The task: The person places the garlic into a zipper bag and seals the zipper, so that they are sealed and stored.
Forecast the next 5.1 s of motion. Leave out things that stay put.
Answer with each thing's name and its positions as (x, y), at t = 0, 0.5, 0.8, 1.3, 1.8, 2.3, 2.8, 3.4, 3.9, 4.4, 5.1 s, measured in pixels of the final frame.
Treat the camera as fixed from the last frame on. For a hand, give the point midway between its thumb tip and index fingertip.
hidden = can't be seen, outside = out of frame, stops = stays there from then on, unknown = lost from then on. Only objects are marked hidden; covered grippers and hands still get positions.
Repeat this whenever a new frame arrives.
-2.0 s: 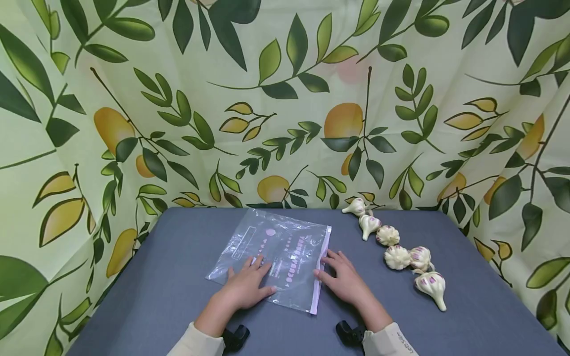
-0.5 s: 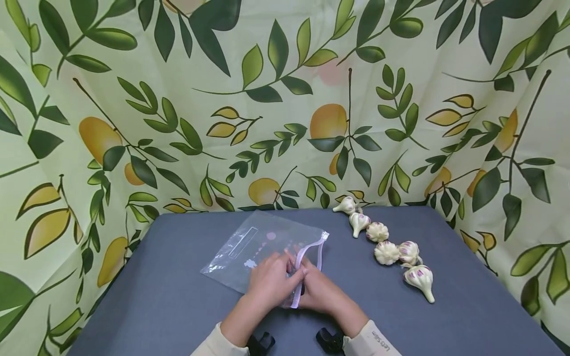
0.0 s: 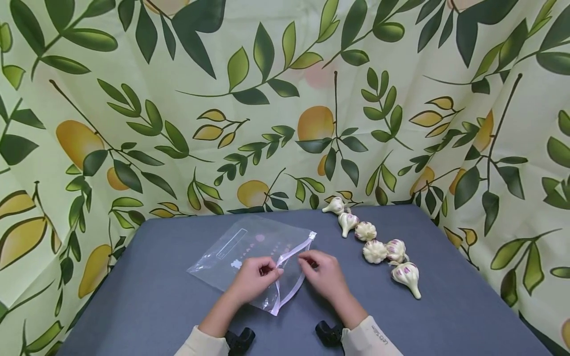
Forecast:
white garlic bulb: (375, 251) (369, 250) (366, 249) (347, 248) (332, 247) (297, 261) (286, 265) (281, 258) (260, 250) stops
right hand: (304, 260) (366, 244) (364, 245) (352, 246) (341, 243) (304, 260) (301, 270) (296, 271) (304, 263) (393, 240) (397, 269)

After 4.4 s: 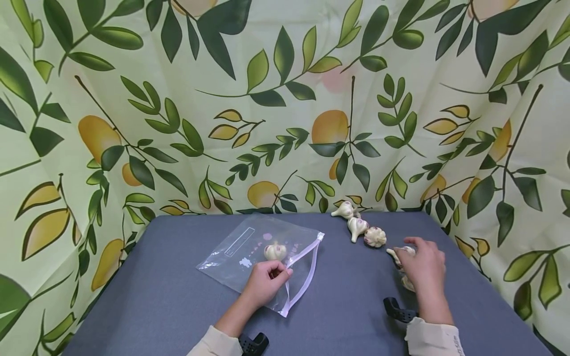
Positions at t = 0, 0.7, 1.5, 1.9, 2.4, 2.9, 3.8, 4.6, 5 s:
white garlic bulb: (409, 283) (410, 286) (369, 274) (366, 269) (355, 272) (348, 266) (300, 270) (292, 261) (290, 259)
right hand: (405, 246) (409, 276) (365, 274) (362, 269) (361, 273) (353, 268) (307, 274) (306, 269) (374, 251)

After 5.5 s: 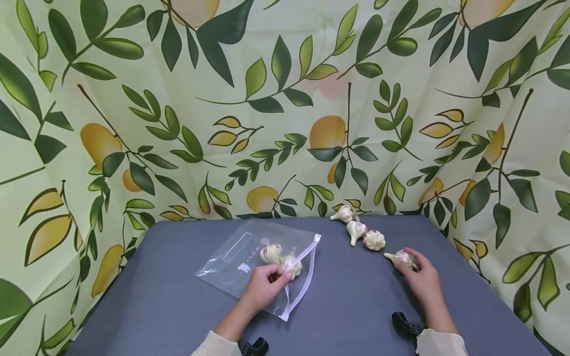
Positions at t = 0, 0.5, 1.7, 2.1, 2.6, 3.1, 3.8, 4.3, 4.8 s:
white garlic bulb: (402, 261) (400, 264) (310, 272) (306, 270) (300, 274) (294, 273) (284, 266) stops
right hand: (407, 256) (409, 256) (313, 274) (309, 271) (308, 278) (302, 275) (317, 264) (372, 230) (373, 238)

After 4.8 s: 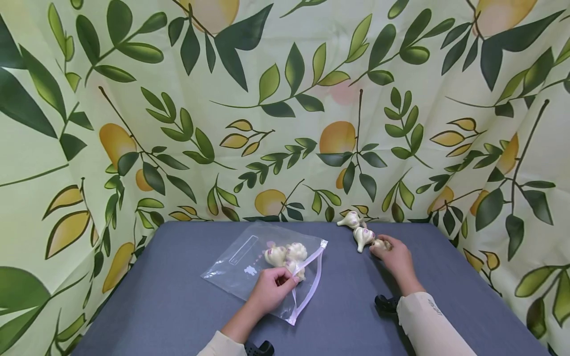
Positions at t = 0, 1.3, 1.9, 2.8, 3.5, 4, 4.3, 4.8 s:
white garlic bulb: (380, 245) (385, 259) (383, 263) (337, 267) (313, 275) (309, 276) (305, 278) (303, 281)
right hand: (381, 244) (387, 257) (385, 260) (340, 263) (315, 277) (315, 282) stops

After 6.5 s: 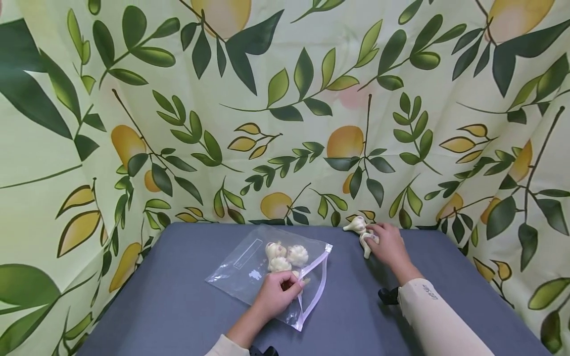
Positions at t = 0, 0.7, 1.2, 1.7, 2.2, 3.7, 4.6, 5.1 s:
white garlic bulb: (369, 240) (366, 248) (361, 262) (362, 264) (360, 264) (353, 262) (329, 275) (325, 278)
right hand: (370, 235) (370, 245) (363, 259) (361, 259) (365, 257) (355, 258) (331, 275) (331, 279)

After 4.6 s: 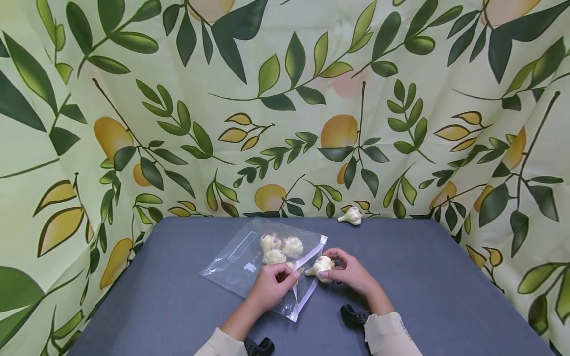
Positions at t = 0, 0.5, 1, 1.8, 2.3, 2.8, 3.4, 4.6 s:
white garlic bulb: (323, 267) (319, 271) (312, 271) (303, 266) (299, 257) stops
white garlic bulb: (353, 216) (353, 216) (353, 216) (353, 216) (353, 216) (353, 216) (352, 216) (355, 228)
right hand: (326, 267) (326, 271) (322, 276) (313, 274) (310, 273) (322, 266) (357, 218) (357, 227)

